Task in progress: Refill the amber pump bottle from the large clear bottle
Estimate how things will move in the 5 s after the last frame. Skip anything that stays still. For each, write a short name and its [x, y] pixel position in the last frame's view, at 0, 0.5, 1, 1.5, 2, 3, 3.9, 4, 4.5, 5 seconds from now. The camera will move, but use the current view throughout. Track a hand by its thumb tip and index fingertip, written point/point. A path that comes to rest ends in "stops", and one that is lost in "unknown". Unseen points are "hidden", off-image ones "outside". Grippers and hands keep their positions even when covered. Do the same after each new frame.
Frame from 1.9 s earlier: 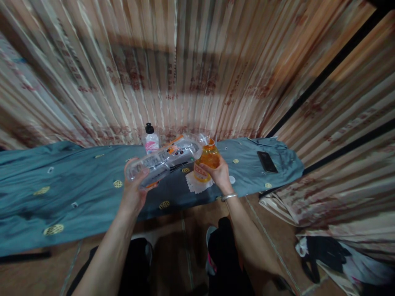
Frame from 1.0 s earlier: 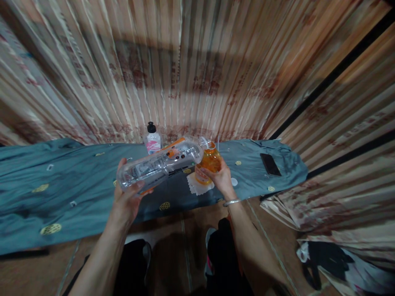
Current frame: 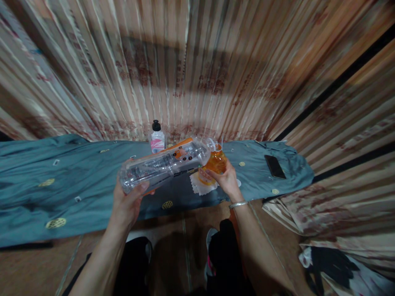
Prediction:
left hand: [150, 182]/[135, 162] [150, 182]/[133, 161] [149, 182]/[130, 160] [148, 183]/[130, 160] [149, 183]/[129, 160] [150, 184]/[126, 160] stops

